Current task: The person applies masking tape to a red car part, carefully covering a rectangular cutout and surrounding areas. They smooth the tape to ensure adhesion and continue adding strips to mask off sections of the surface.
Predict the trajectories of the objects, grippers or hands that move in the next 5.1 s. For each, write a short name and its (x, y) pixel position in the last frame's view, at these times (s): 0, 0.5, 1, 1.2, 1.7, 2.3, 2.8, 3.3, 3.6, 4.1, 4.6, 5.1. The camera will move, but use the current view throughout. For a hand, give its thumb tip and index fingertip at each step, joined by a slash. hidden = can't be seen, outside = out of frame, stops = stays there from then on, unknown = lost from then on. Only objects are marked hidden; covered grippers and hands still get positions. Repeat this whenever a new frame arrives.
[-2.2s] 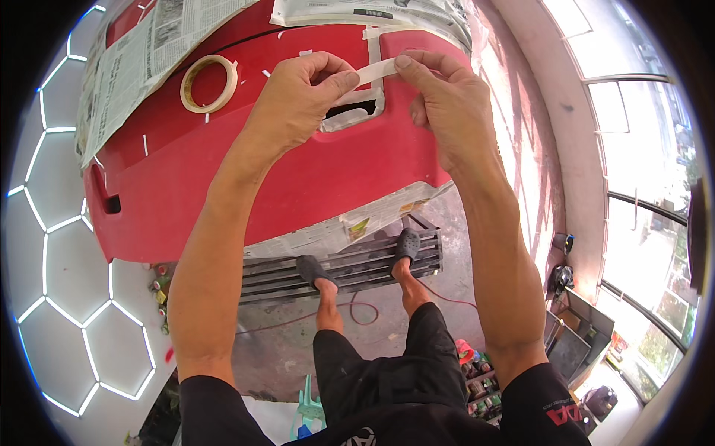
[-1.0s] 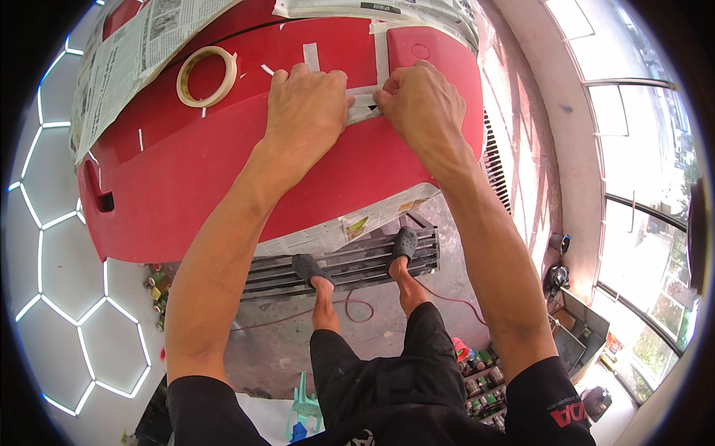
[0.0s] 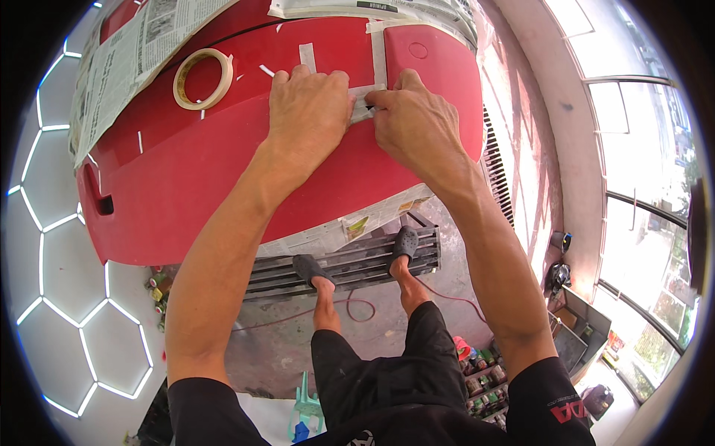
masking tape roll: (203, 79) (203, 79) (203, 79) (203, 79) (203, 79) (203, 79) (203, 79) (203, 79) (206, 75) (204, 73) (215, 163) (236, 200)
masking tape strip: (361, 104) (357, 107) (354, 112) (332, 107) stops
left hand: (348, 100)/(331, 101) (336, 92)/(317, 95) (333, 96)/(311, 96) (310, 71)/(277, 86) (233, 153)/(221, 169) (214, 222)/(209, 234) (193, 154)/(188, 166) (186, 107)/(183, 112) (210, 85)/(202, 78) (221, 88)/(214, 85) (242, 193)/(222, 176) (267, 233)/(248, 215)
right hand: (385, 108)/(373, 98) (384, 110)/(369, 97) (380, 116)/(369, 99) (374, 106)/(369, 95) (328, 101)/(341, 92) (328, 99)/(345, 87) (387, 89)/(398, 80) (389, 93)/(395, 85) (390, 82)/(394, 77) (403, 93)/(396, 89) (405, 92)/(391, 82) (406, 89)/(395, 91)

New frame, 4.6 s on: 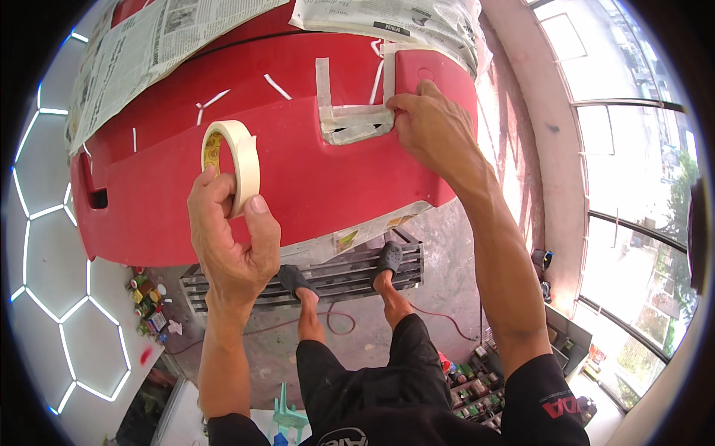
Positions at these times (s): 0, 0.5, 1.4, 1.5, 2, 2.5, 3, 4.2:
masking tape roll: (230, 166) (246, 206) (323, 209) (327, 186) (220, 79) (223, 72) stops
short masking tape strip: hidden hidden (377, 216) (375, 207) (422, 103) (373, 107) (368, 125) (354, 130)
left hand: (253, 199)/(234, 180) (273, 240)/(257, 221) (353, 243)/(338, 197) (346, 207)/(337, 177) (261, 89)/(273, 59) (368, 101)/(347, 122) (356, 119)/(339, 121) (298, 98)/(290, 93)
right hand: (410, 114)/(396, 102) (410, 111)/(399, 111) (398, 228)/(401, 209) (405, 221)/(413, 200) (442, 96)/(442, 97) (379, 101)/(380, 100) (379, 118)/(385, 119) (376, 144)/(365, 134)

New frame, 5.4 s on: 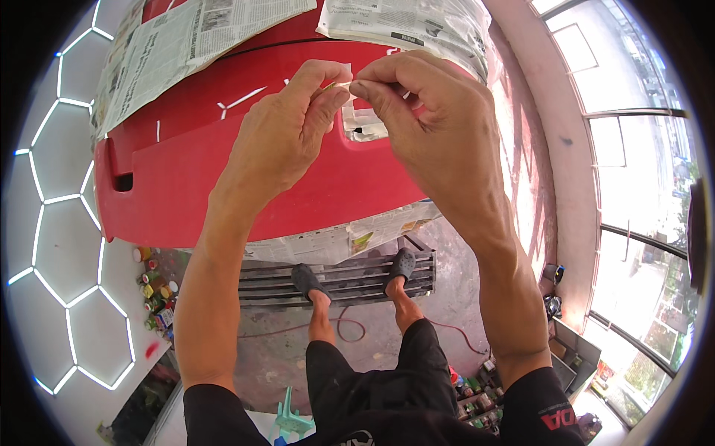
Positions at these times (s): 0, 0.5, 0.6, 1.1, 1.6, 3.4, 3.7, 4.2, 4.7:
masking tape roll: (333, 88) (243, 77) (244, 78) (247, 88) (247, 88) (247, 88) (247, 88) (247, 88) (248, 80)
small masking tape piece: (347, 86) (366, 124) (359, 125) (356, 131) (359, 129) (366, 137) (367, 136) (363, 131) (363, 131)
left hand: (336, 99)/(337, 85) (276, 84)/(289, 53) (277, 88)/(285, 55) (282, 97)/(282, 68) (340, 134)/(347, 132) (344, 145)/(357, 140) (345, 144)/(355, 139) (338, 133)/(352, 121) (268, 100)/(258, 82)
right hand: (362, 78)/(363, 68) (376, 121)/(381, 120) (371, 123)/(379, 119) (368, 129)/(382, 117) (373, 122)/(377, 119) (384, 138)/(390, 138) (379, 136)/(384, 138) (388, 128)/(384, 127) (394, 140)/(380, 133)

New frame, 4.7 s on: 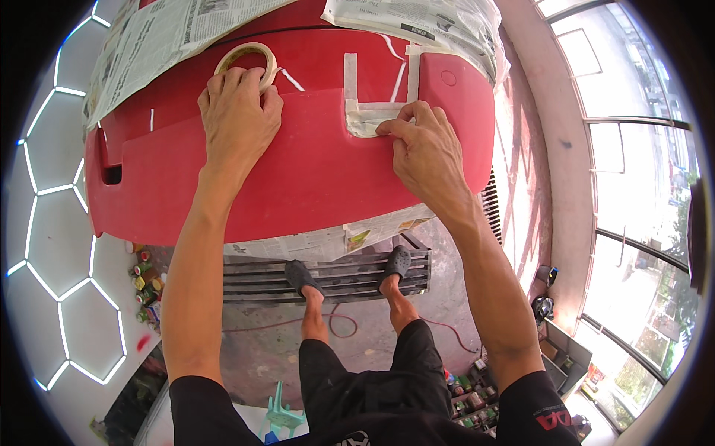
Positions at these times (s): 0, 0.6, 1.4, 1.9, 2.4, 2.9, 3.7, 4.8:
masking tape roll: (246, 66) (341, 218) (306, 350) (300, 356) (305, 354) (308, 355) (320, 338) (296, 367)
left hand: (267, 88)/(257, 69) (363, 261)/(355, 228) (327, 356)/(324, 352) (318, 361)/(315, 357) (320, 361)/(317, 356) (322, 363)/(318, 357) (326, 350)/(325, 332) (312, 362)/(313, 360)
right hand: (400, 137)/(385, 129) (390, 246)/(388, 220) (370, 124)/(378, 125) (367, 125)/(393, 116) (368, 126)/(401, 116) (391, 127)/(377, 122) (372, 294)/(360, 260) (376, 115)/(386, 114)

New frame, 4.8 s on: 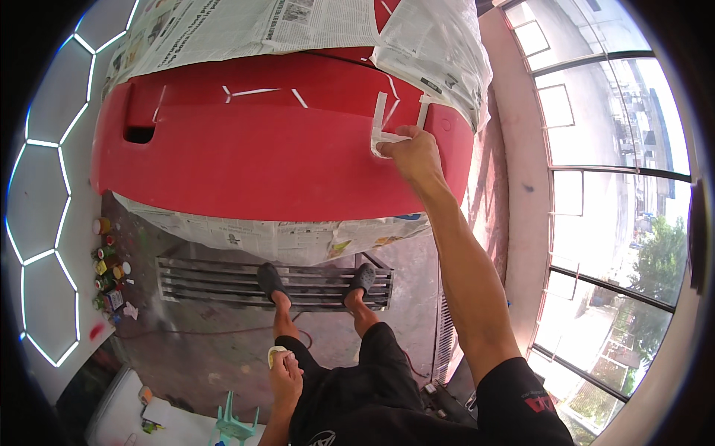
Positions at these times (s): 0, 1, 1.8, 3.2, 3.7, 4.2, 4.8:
masking tape roll: (277, 357) (277, 370) (278, 372) (270, 366) (314, 341) (368, 329) (432, 296)
left hand: (291, 355)/(290, 354) (291, 368)/(289, 365) (293, 369)/(291, 367) (285, 364)/(283, 360) (309, 354)/(306, 305) (362, 347)/(376, 300) (452, 315)/(437, 294)
right hand: (384, 142)/(390, 143) (380, 152)/(393, 153) (378, 153)/(386, 152) (403, 154)/(410, 173) (311, 363)/(317, 334) (417, 353)/(415, 343) (549, 354)/(556, 343)

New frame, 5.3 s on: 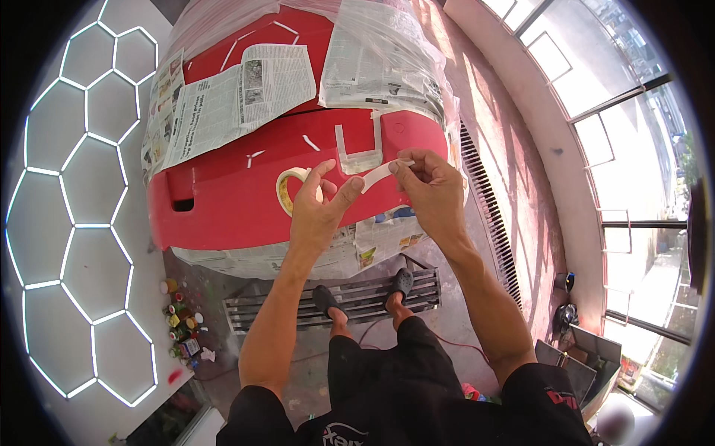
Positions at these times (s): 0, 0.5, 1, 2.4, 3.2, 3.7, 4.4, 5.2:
masking tape roll: (297, 192) (305, 140) (308, 140) (268, 236) (339, 202) (310, 157) (314, 141) (316, 139)
long masking tape strip: (379, 174) (367, 142) (361, 148) (357, 148) (357, 148) hidden hidden hidden
long masking tape strip: hidden hidden hidden hidden (353, 195) (371, 141) (362, 153) (363, 152)
left hand: (354, 176)/(337, 167) (351, 143)/(342, 152) (345, 150)/(335, 150) (300, 234)/(276, 214) (344, 210)/(343, 187) (357, 141)/(341, 146) (350, 153)/(340, 153) (350, 155)/(340, 154)
right hand: (393, 164)/(396, 158) (386, 135)/(387, 134) (377, 145)/(379, 144) (363, 177)/(357, 152) (365, 190)/(367, 184) (387, 134)/(388, 134) (376, 150)/(379, 148) (383, 149)/(387, 142)

